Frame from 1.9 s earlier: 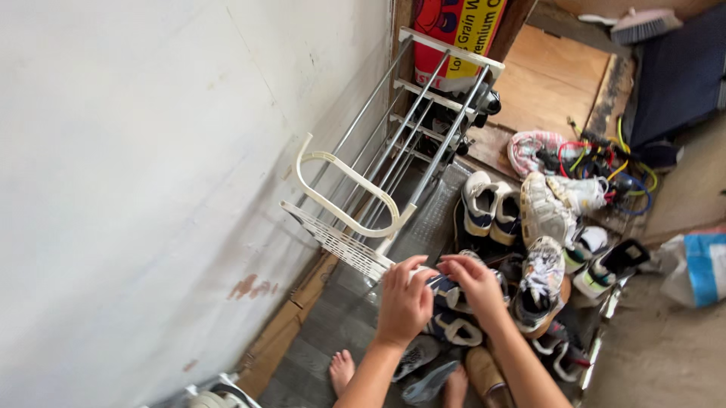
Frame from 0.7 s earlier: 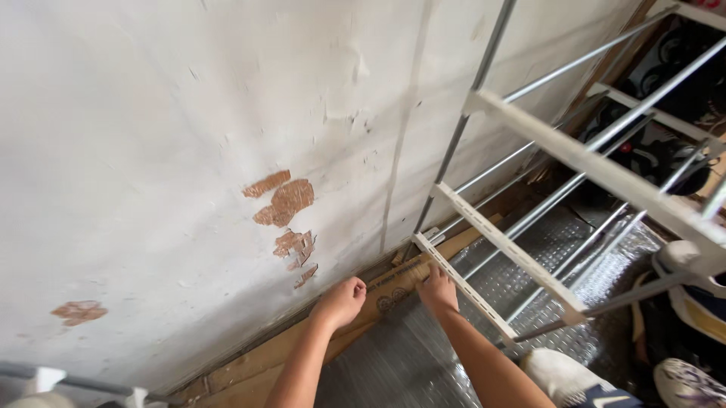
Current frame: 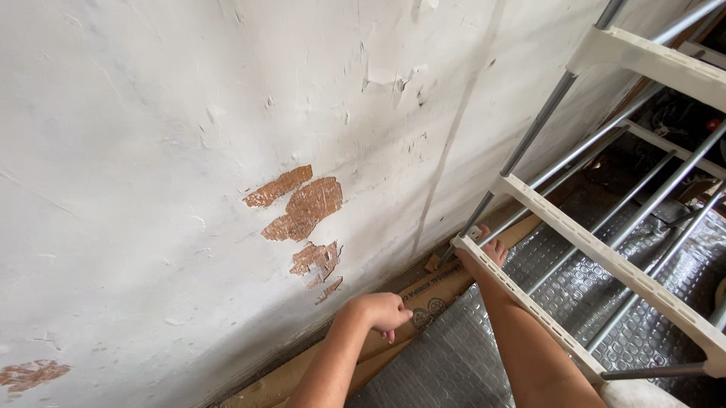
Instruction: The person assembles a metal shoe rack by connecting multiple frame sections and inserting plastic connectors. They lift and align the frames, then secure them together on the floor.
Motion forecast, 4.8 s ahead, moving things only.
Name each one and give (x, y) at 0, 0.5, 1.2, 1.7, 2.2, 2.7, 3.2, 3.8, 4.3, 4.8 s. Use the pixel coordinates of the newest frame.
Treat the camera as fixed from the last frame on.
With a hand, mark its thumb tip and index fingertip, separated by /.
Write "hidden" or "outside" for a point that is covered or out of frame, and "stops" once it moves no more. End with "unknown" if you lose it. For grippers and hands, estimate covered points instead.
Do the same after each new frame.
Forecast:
metal shoe rack with white plastic connectors: (630, 170) (630, 170) (630, 170) (630, 170) (630, 170) (539, 193) (490, 193) (442, 185) (428, 177) (441, 181)
small white socket adapter: (470, 235) (459, 300) outside (601, 302) (564, 271) (562, 247) (558, 243) (556, 240) (536, 233) (533, 234)
left hand: (408, 314)/(397, 325) (418, 300)/(409, 301) outside (588, 316)/(573, 305) (568, 290)/(537, 273) (559, 258)/(539, 250) (557, 254)/(539, 245) (551, 275)/(534, 255) (547, 243)/(526, 234) (542, 242)/(526, 235)
right hand: (454, 248)/(481, 225) (445, 312)/(475, 288) outside (588, 331)/(605, 285) (581, 265)/(595, 249) (573, 234)/(569, 233) (567, 235)/(562, 234) (572, 243)/(575, 234) (546, 226)/(546, 223) (542, 232)/(542, 228)

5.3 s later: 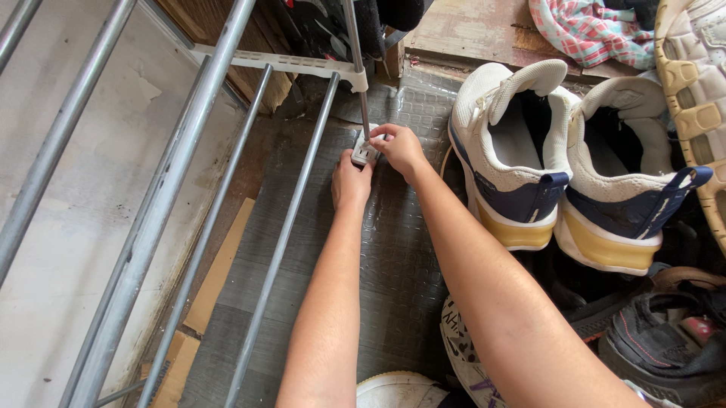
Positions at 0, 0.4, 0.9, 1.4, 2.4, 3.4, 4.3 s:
metal shoe rack with white plastic connectors: (165, 153) (140, 104) (140, 104) (140, 104) (235, 82) (272, 93) (209, 85)
left hand: (372, 162)/(351, 152) (380, 238)/(365, 220) (389, 264)/(386, 252) (416, 354)/(406, 324) (15, 288)/(31, 282) (254, 355)/(255, 343) outside/(52, 367)
right hand: (372, 143)/(373, 138) (389, 155)/(401, 140) (423, 206)/(422, 200) (431, 280)/(433, 272) (303, 371)/(308, 352) (322, 382)/(328, 365) (372, 286)/(384, 247)

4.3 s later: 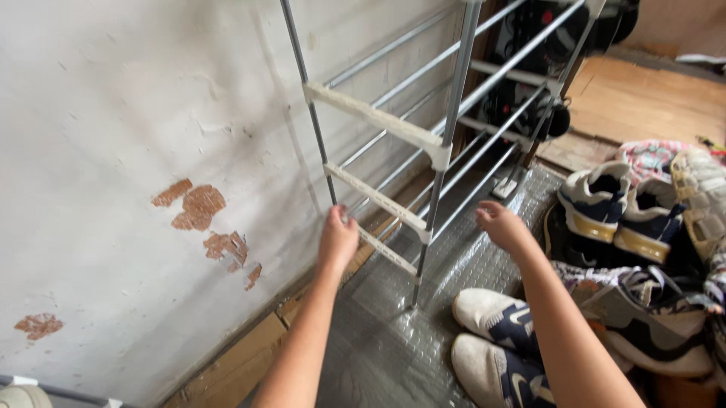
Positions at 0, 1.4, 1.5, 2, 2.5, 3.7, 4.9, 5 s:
metal shoe rack with white plastic connectors: (437, 125) (432, 101) (427, 103) (443, 105) (426, 114) (424, 120) (411, 111) (411, 111)
left hand: (351, 215)/(342, 204) (390, 245)/(395, 253) (386, 246)/(393, 255) (372, 227)/(359, 220) (423, 170)/(397, 133) (426, 178)/(397, 143) (415, 163)/(403, 120) (417, 165)/(403, 119)
right hand: (474, 218)/(477, 211) (430, 235)/(441, 214) (434, 234)/(443, 217) (485, 194)/(491, 185) (464, 91)/(470, 88) (456, 107)/(481, 81) (418, 152)/(394, 123) (418, 154)/(394, 119)

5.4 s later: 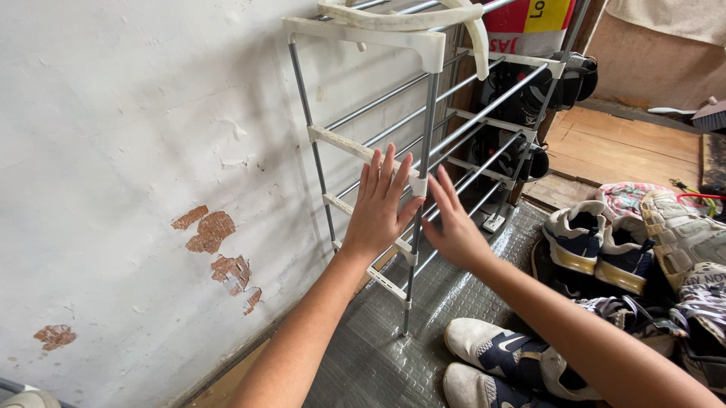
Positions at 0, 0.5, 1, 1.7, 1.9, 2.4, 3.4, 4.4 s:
metal shoe rack with white plastic connectors: (422, 145) (438, 148) (430, 142) (438, 145) stops
left hand: (423, 201)/(407, 154) (345, 229)/(333, 217) (350, 253)/(354, 255) (358, 251)/(358, 257) (355, 253)/(349, 261) (331, 283)/(332, 285) (341, 256)/(341, 238) (337, 249)/(337, 237)
right hand: (421, 224)/(428, 173) (424, 296)/(432, 284) (399, 292)/(402, 293) (405, 290)/(409, 291) (402, 297)/(407, 289) (416, 331)/(426, 331) (351, 235)/(340, 221) (415, 285)/(431, 285)

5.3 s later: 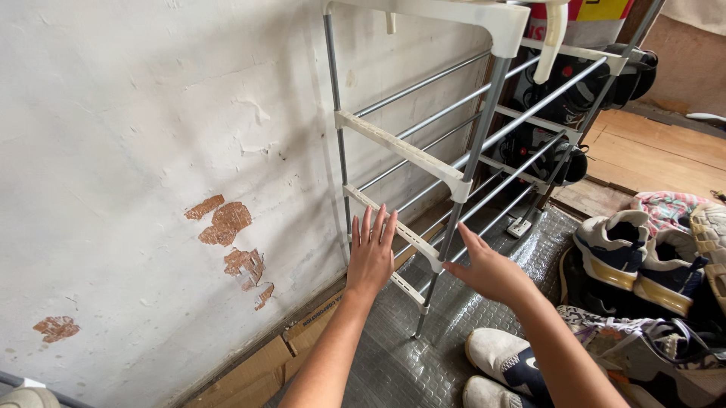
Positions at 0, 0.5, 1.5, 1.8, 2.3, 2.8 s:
left hand: (383, 242)/(394, 210) (393, 240)/(397, 219) (371, 241)/(384, 211) (374, 245)/(377, 212) (408, 268)/(399, 280) (463, 309)/(463, 288)
right hand: (443, 266)/(460, 224) (436, 252)/(452, 223) (418, 256)/(440, 221) (419, 270)/(446, 223) (480, 273)/(482, 280) (496, 275)/(478, 265)

